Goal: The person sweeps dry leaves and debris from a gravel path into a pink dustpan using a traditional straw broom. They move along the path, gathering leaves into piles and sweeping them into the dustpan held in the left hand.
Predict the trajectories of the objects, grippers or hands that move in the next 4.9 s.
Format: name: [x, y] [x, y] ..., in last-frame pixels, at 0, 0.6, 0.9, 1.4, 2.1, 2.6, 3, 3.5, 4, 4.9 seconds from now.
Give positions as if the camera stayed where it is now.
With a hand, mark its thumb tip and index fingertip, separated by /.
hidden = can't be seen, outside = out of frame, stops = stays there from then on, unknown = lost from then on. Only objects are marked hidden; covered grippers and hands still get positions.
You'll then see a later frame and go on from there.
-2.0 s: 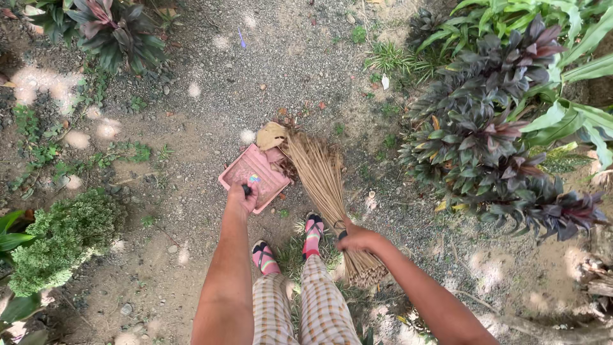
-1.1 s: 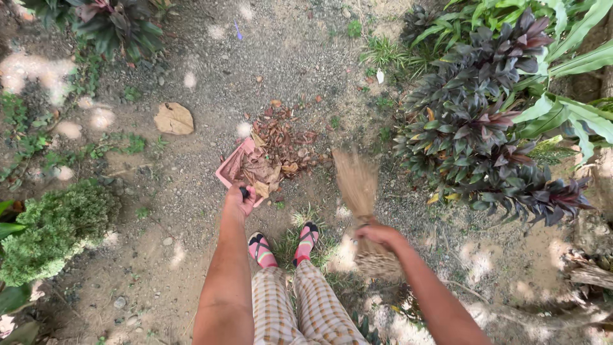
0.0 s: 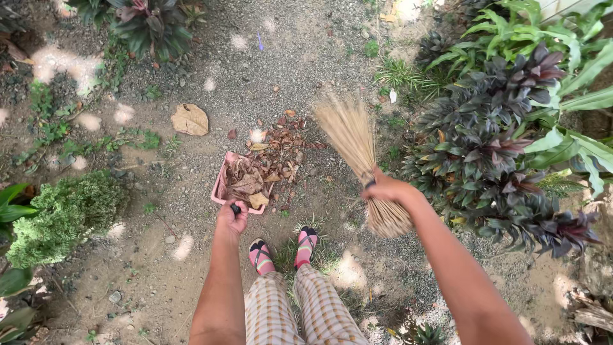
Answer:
pink dustpan with black handle: [241, 184] [241, 183] [236, 184] [236, 189] [240, 189] [240, 188] [238, 185] [235, 178] [233, 173] [241, 181]
straw broom: [362, 163] [333, 182] [283, 149] [236, 131] [339, 126] [267, 101] [324, 128] [363, 197] [291, 225] [289, 167]
large tan dry leaf: [190, 120] [190, 120] [190, 120] [182, 114] [221, 108] [223, 113] [256, 134] [258, 133] [258, 133] [253, 131]
pile of dry brown leaves: [263, 165] [254, 176] [255, 176] [255, 176] [255, 176] [255, 176] [255, 176] [255, 176] [248, 170] [245, 174]
left hand: [234, 194]/[236, 197] [240, 194]/[243, 196] [234, 199]/[237, 201] [240, 215]/[243, 216] [238, 206]/[241, 206] [240, 217]/[243, 218] [241, 204]/[244, 206] [231, 192]/[232, 194] [241, 192]/[244, 193] [233, 197]/[232, 199]
right hand: [362, 198]/[376, 163] [364, 228]/[355, 188] [328, 190]/[307, 151] [289, 151]/[264, 134] [386, 156]/[362, 123] [308, 123]/[287, 107] [390, 142]/[358, 127] [364, 235]/[371, 216] [298, 283]/[309, 242] [307, 215]/[309, 177]

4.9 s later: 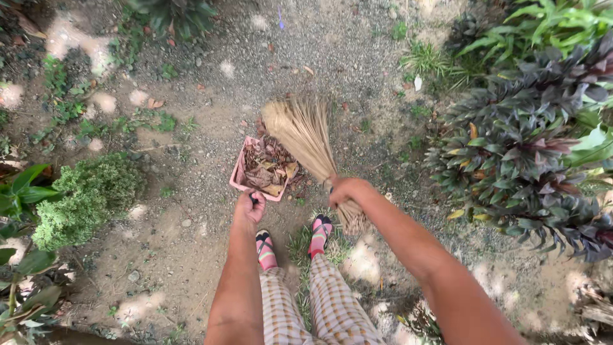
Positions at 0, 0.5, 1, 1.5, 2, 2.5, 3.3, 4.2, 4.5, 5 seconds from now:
pink dustpan with black handle: [262, 170] [262, 171] [293, 178] [383, 229] [458, 294] [561, 336] outside outside outside outside
straw broom: [314, 158] [316, 202] [347, 232] [441, 313] outside outside outside outside outside outside
large tan dry leaf: [276, 118] [275, 150] [297, 147] [383, 191] [459, 258] [562, 309] outside hidden hidden hidden
pile of dry brown leaves: [266, 163] [265, 166] [286, 166] [366, 206] [442, 266] [541, 312] outside outside outside outside
left hand: [253, 186]/[253, 188] [264, 188]/[264, 189] [287, 206]/[287, 206] [365, 247]/[367, 248] [445, 302]/[442, 304] [540, 335]/[536, 335] outside outside outside outside
right hand: [332, 210]/[333, 170] [349, 265]/[341, 219] [371, 312]/[371, 252] outside/[450, 333] outside outside outside outside outside outside

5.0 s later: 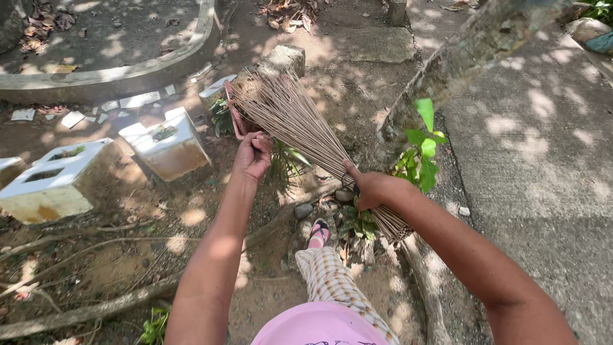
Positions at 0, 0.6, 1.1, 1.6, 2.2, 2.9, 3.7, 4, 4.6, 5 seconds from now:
pink dustpan with black handle: [249, 110] [278, 12] outside outside outside outside outside outside outside outside
straw broom: [316, 144] [331, 28] outside outside outside outside outside outside outside outside
pile of dry brown leaves: [251, 103] [271, 49] [280, 17] [283, 1] outside outside outside stops
left hand: [257, 131]/[255, 137] [285, 30]/[283, 34] outside outside outside outside outside outside outside outside
right hand: [363, 207]/[345, 158] [365, 72]/[353, 43] [354, 6]/outside outside outside outside outside outside outside outside

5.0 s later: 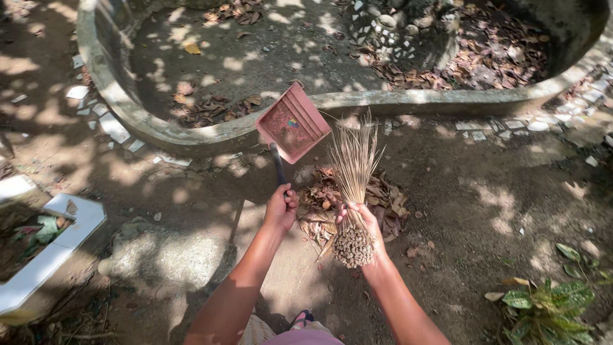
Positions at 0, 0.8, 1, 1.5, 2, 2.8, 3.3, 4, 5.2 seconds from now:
pink dustpan with black handle: [293, 124] outside outside outside outside hidden hidden hidden hidden
straw broom: [354, 190] [133, 226] [38, 272] outside outside outside outside hidden hidden
left hand: [289, 185]/[288, 193] [91, 259]/[95, 267] outside/[0, 311] outside outside outside unknown
right hand: [351, 200]/[346, 203] [157, 259]/[158, 259] [73, 305]/[77, 302] outside outside outside outside unknown

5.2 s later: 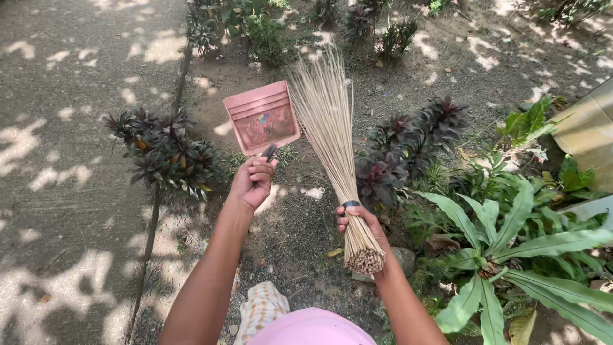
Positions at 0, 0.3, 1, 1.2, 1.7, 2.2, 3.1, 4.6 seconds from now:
pink dustpan with black handle: [262, 119] [265, 76] [275, 72] [276, 74] [273, 77] [271, 82] [271, 78] [280, 78]
straw broom: [335, 158] [335, 118] [352, 117] [338, 110] [341, 98] [297, 97] [294, 76] [353, 70]
small leaf scraps and debris: hidden hidden [317, 112] [317, 112] [317, 112] [312, 108] [275, 105] [274, 116]
left hand: [260, 158]/[264, 159] [250, 101]/[260, 105] [253, 75]/[255, 77] [254, 78]/[262, 83] [260, 81]/[259, 80] [262, 80]/[263, 79] [262, 75]/[263, 75] [259, 79]/[260, 80]
right hand: [351, 207]/[340, 203] [339, 150]/[333, 149] [334, 124]/[344, 128] [320, 114]/[322, 119] [327, 106]/[345, 108] [281, 106]/[301, 108] [287, 82]/[303, 90] [360, 75]/[368, 76]

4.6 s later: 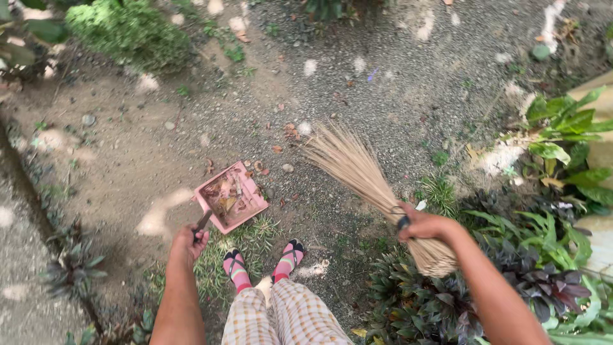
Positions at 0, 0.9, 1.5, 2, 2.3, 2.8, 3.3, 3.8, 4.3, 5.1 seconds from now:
pink dustpan with black handle: [231, 196] [223, 207] [219, 211] [217, 222] [218, 220] [224, 217] [221, 215] [215, 219] [212, 217] [206, 221]
straw broom: [374, 192] [327, 202] [284, 216] [247, 181] [312, 189] [312, 207] [333, 255] [253, 293] [258, 287] [267, 294]
small leaf scraps and debris: [230, 194] [230, 194] [230, 194] [230, 194] [230, 194] [230, 194] [230, 194] [219, 210] [219, 209] [224, 207]
left hand: [196, 222]/[199, 226] [200, 225]/[203, 226] [195, 232]/[196, 233] [196, 249]/[200, 251] [198, 244]/[202, 243] [207, 233]/[211, 234] [201, 226]/[202, 226] [199, 225]/[204, 227] [199, 227]/[203, 229] [177, 241]/[183, 242]
right hand: [405, 241]/[401, 200] [356, 253]/[352, 204] [324, 274]/[314, 220] [304, 200]/[276, 183] [378, 220]/[349, 192] [325, 250]/[329, 210] [348, 321]/[363, 278] outside/[276, 312] outside/[282, 298] outside/[293, 313]

